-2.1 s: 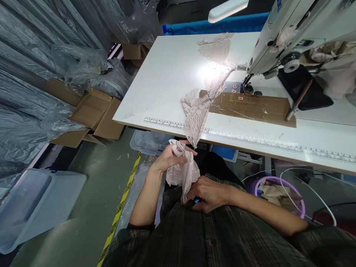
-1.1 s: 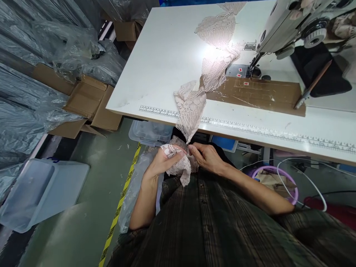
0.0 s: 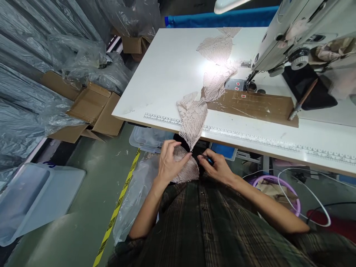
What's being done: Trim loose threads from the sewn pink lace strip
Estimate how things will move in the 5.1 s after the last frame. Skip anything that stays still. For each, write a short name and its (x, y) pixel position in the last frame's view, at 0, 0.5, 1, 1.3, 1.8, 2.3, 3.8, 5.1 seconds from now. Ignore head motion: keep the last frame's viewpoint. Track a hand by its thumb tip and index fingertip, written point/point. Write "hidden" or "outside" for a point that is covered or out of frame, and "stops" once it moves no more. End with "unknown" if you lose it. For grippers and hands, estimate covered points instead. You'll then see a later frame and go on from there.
blue-handled thread snips: (208, 159) (214, 153) (201, 183) (198, 157) (194, 155) (197, 166) (199, 161) (208, 152)
sewn pink lace strip: (213, 84) (215, 97) (210, 96) (209, 88) stops
stack of pink lace pieces: (185, 166) (176, 158) (176, 158) (184, 168) (184, 166) (181, 166) (185, 172) (187, 169)
left hand: (189, 154)/(182, 144) (200, 172)/(199, 175) (190, 159)/(199, 168) (191, 162)/(189, 161) (190, 157)/(190, 159) (184, 157)/(183, 150) (192, 162)/(191, 159) (197, 153)/(192, 146)
right hand: (199, 159)/(204, 164) (204, 151)/(203, 151) (197, 189)/(200, 193) (201, 160)/(199, 169) (193, 153)/(194, 164) (190, 173)/(194, 171) (202, 157)/(199, 168) (208, 154)/(206, 161)

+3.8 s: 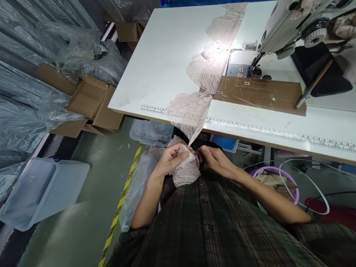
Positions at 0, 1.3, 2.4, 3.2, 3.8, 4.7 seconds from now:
blue-handled thread snips: (198, 153) (208, 144) (198, 151) (194, 148) (198, 155) (207, 158)
stack of pink lace pieces: (184, 165) (186, 161) (184, 160) (184, 158) (181, 157) (149, 106)
left hand: (190, 154)/(190, 152) (196, 145)/(191, 138) (194, 152)/(192, 152) (194, 151)/(190, 154) (180, 152)/(168, 138) (147, 100)/(138, 87)
right hand: (201, 149)/(198, 160) (207, 146)/(205, 154) (201, 153)/(200, 162) (192, 148)/(198, 158) (192, 158)/(197, 158) (200, 160)/(205, 163)

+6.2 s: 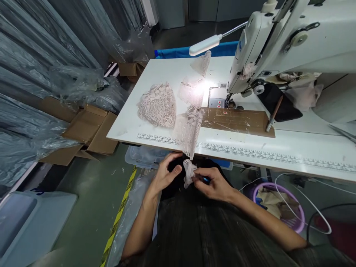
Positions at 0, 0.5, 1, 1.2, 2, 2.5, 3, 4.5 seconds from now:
blue-handled thread snips: (204, 179) (194, 173) (189, 169) (188, 169) (201, 159) (189, 212) (202, 173) (187, 170)
sewn pink lace strip: (192, 113) (191, 111) (190, 110) (189, 109) (191, 110) (186, 124) (193, 104) (192, 109)
small bunch of pink lace pieces: (189, 172) (181, 183) (180, 183) (179, 182) (173, 179) (172, 176) (171, 172) (177, 187)
left hand: (183, 167)/(184, 158) (187, 177)/(185, 176) (185, 174)/(185, 176) (185, 174)/(184, 176) (178, 164)/(175, 160) (157, 162)/(187, 162) (184, 167)/(185, 157) (184, 178)/(185, 181)
right hand: (194, 182)/(193, 187) (196, 171)/(194, 181) (189, 169)/(190, 178) (186, 172)/(192, 180) (187, 164)/(199, 165) (184, 224)/(182, 225) (193, 175)/(196, 179) (187, 172)/(191, 182)

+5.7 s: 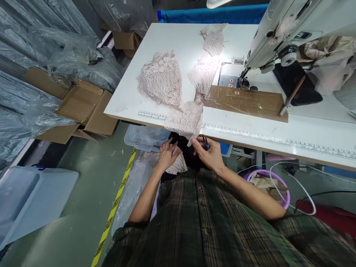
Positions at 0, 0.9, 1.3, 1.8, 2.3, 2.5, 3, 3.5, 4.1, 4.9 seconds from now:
blue-handled thread snips: (206, 143) (192, 152) (189, 149) (186, 150) (201, 150) (205, 142) (191, 204) (195, 147) (190, 145) (185, 160)
sewn pink lace strip: (201, 83) (206, 83) (206, 81) (206, 81) (205, 80) (204, 81) (194, 96) (203, 81) stops
small bunch of pink lace pieces: (176, 163) (179, 169) (178, 170) (178, 170) (176, 162) (176, 162) (163, 173) (177, 162) (176, 161) (172, 163)
left hand: (181, 151)/(179, 144) (186, 157)/(185, 158) (184, 154)/(183, 157) (184, 153)/(182, 156) (176, 153)/(177, 149) (175, 152)/(174, 146) (162, 153)/(193, 147) (190, 152)/(187, 152) (186, 149)/(184, 152) (172, 153)/(175, 151)
right hand: (192, 143)/(191, 143) (195, 150)/(192, 159) (190, 149)/(190, 159) (187, 150)/(190, 160) (192, 150)/(193, 152) (195, 139)/(195, 155) (189, 213)/(193, 212) (199, 147)/(194, 156) (191, 147)/(193, 157) (177, 165)/(185, 164)

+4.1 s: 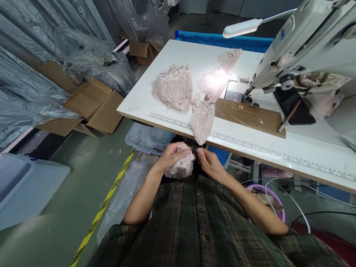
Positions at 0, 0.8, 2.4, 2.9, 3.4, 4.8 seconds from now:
blue-handled thread snips: (195, 149) (186, 165) hidden (301, 193) (208, 166) (195, 162)
sewn pink lace strip: (211, 90) (211, 90) (211, 96) (208, 112) (214, 100) (218, 98)
small bunch of pink lace pieces: (180, 162) (173, 167) (183, 171) (183, 171) (184, 162) (180, 165)
left hand: (192, 152)/(189, 155) (174, 157)/(177, 155) (203, 139)/(198, 149) (195, 174)/(187, 180) (192, 164)/(186, 156) (187, 161)/(186, 162)
right hand: (196, 151)/(197, 161) (178, 168)/(186, 169) unknown

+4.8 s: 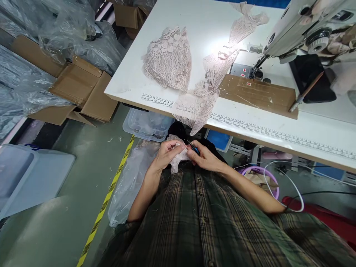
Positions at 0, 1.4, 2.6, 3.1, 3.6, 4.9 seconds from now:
blue-handled thread snips: (194, 148) (198, 140) (188, 149) (212, 145) (209, 146) (189, 144)
sewn pink lace strip: (216, 74) (216, 74) (216, 74) (227, 62) (240, 72) (219, 71)
left hand: (185, 147)/(185, 148) (191, 142)/(190, 141) (178, 142)/(178, 144) (197, 134)/(190, 135) (198, 176)/(191, 177) (187, 146)/(183, 149)
right hand: (186, 153)/(189, 154) (200, 141)/(193, 149) (182, 155)/(185, 153) (203, 143)/(207, 146) (201, 146)/(202, 145) (187, 144)/(191, 155)

